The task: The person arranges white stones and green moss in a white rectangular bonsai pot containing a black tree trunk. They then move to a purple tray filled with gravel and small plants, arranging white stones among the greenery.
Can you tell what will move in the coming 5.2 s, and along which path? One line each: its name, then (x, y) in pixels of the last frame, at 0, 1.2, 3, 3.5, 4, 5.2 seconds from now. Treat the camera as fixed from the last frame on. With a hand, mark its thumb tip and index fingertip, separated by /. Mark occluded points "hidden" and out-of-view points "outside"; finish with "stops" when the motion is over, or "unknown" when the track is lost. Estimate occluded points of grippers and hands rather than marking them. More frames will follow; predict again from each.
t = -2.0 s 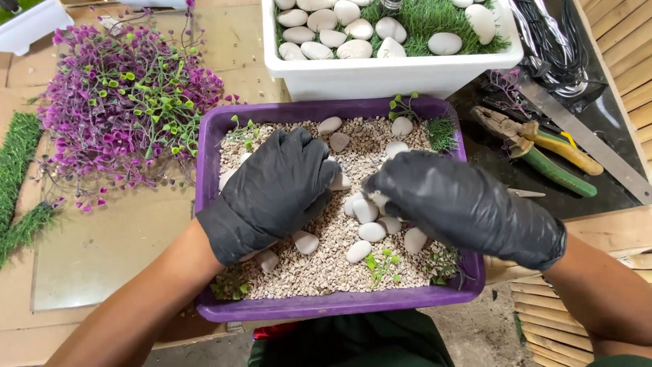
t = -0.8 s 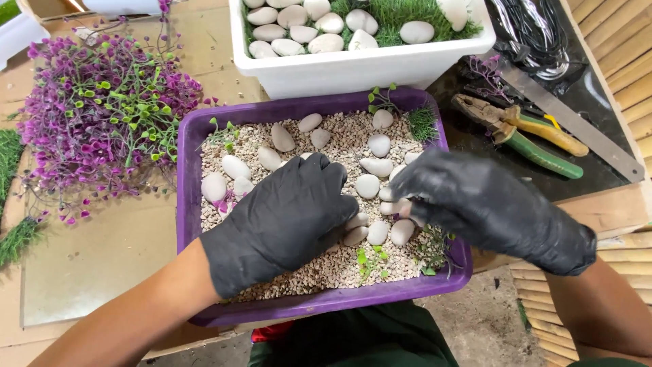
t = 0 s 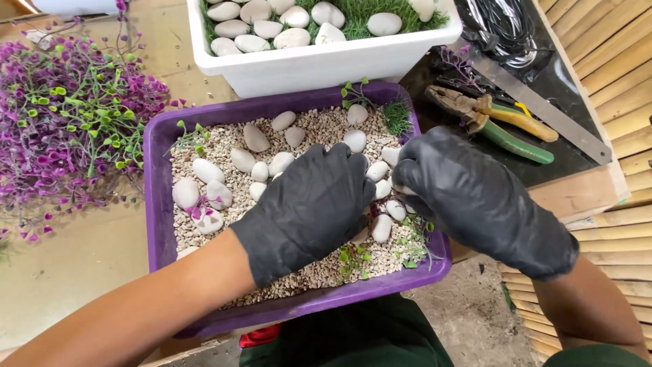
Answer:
handful of white stones: (401, 187) (408, 141) (403, 88) hidden hidden hidden
handful of white stones: hidden (342, 183) hidden hidden (212, 193) hidden
small purple plant sprig: (201, 212) (201, 212) hidden hidden hidden (178, 184)
left hand: (372, 192)/(351, 184) (327, 193)/(323, 200) (310, 188)/(312, 156) (233, 185)/(219, 177) (210, 196)/(216, 187) (168, 188)/(138, 171)
right hand: (399, 169)/(402, 176) (414, 140)/(412, 124) (385, 127)/(342, 123) (341, 123)/(291, 126) (284, 166)/(288, 143) (229, 197)/(213, 206)

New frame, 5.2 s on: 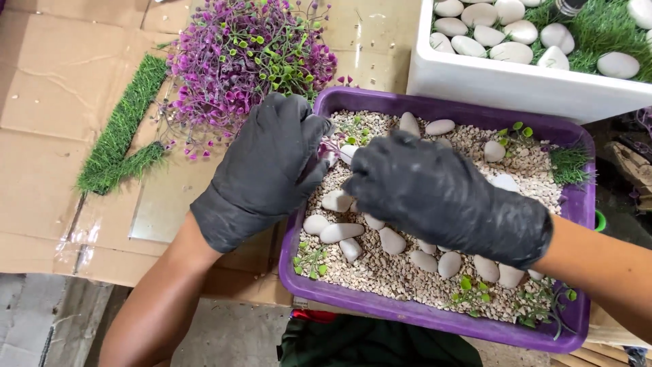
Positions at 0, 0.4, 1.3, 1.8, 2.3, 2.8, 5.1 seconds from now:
handful of white stones: hidden (340, 187) (424, 182) (453, 200) hidden hidden hidden
handful of white stones: hidden hidden (320, 225) (343, 209) hidden hidden hidden
long white stone: (341, 232) (341, 231) (344, 190) stops
small purple plant sprig: (328, 152) (330, 137) stops
left hand: (321, 153)/(309, 130) (329, 230)/(303, 225) (319, 232)/(306, 209) (321, 215)/(336, 197) (343, 229)/(351, 220) (414, 236)/(416, 242) (481, 243)/(434, 239)
right hand: (370, 181)/(351, 184) (352, 176)/(362, 195) (421, 146)/(420, 177) (456, 201)/(446, 180) (448, 217)/(434, 221) (450, 217)/(482, 263) (529, 241)/(531, 247)

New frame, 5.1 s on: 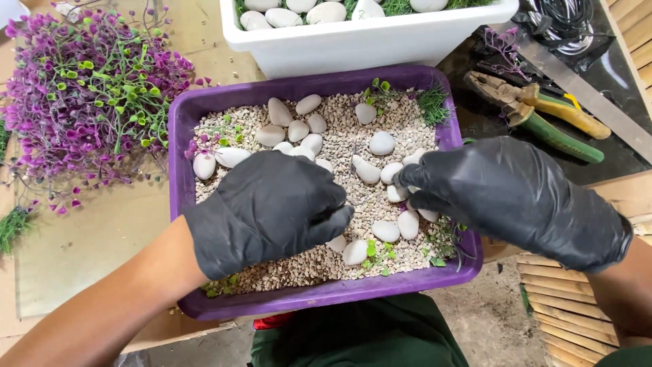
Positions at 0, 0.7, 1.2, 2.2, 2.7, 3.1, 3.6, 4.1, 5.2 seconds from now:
handful of white stones: hidden (439, 157) (506, 152) hidden hidden (436, 160) (430, 166) (416, 161) (400, 165)
left hand: (352, 206)/(314, 216) (402, 179)/(383, 207) (425, 235)/(404, 232) (381, 196)/(367, 204) (349, 174)/(333, 187) (348, 247)/(326, 245) (324, 230)/(320, 231) (298, 217)/(291, 191) (294, 198)/(292, 184)
right hand: (425, 185)/(430, 191) (462, 171)/(441, 149) (532, 156)/(479, 164) (440, 190)/(440, 198) (450, 159)/(449, 167) (487, 143)/(433, 142) (446, 147)/(442, 170) (426, 172)/(431, 159) (409, 173)/(395, 155)

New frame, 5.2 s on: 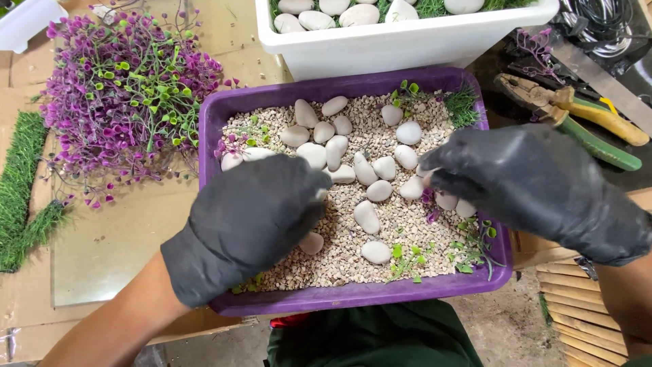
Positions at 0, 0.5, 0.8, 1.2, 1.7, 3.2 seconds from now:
handful of white stones: (427, 171) hidden hidden hidden (415, 147) (526, 76)
handful of white stones: (321, 194) (295, 210) (280, 219) (277, 206) hidden hidden
left hand: (321, 202)/(320, 188) (283, 233)/(270, 236) (268, 228)/(265, 228) (267, 219)/(256, 225) (260, 230)/(259, 223) (349, 115)/(393, 48)
right hand: (437, 180)/(422, 161) (377, 205)/(373, 210) (424, 169)/(368, 183) (389, 169)/(438, 192) (423, 150)/(413, 130) (516, 79)/(500, 59)

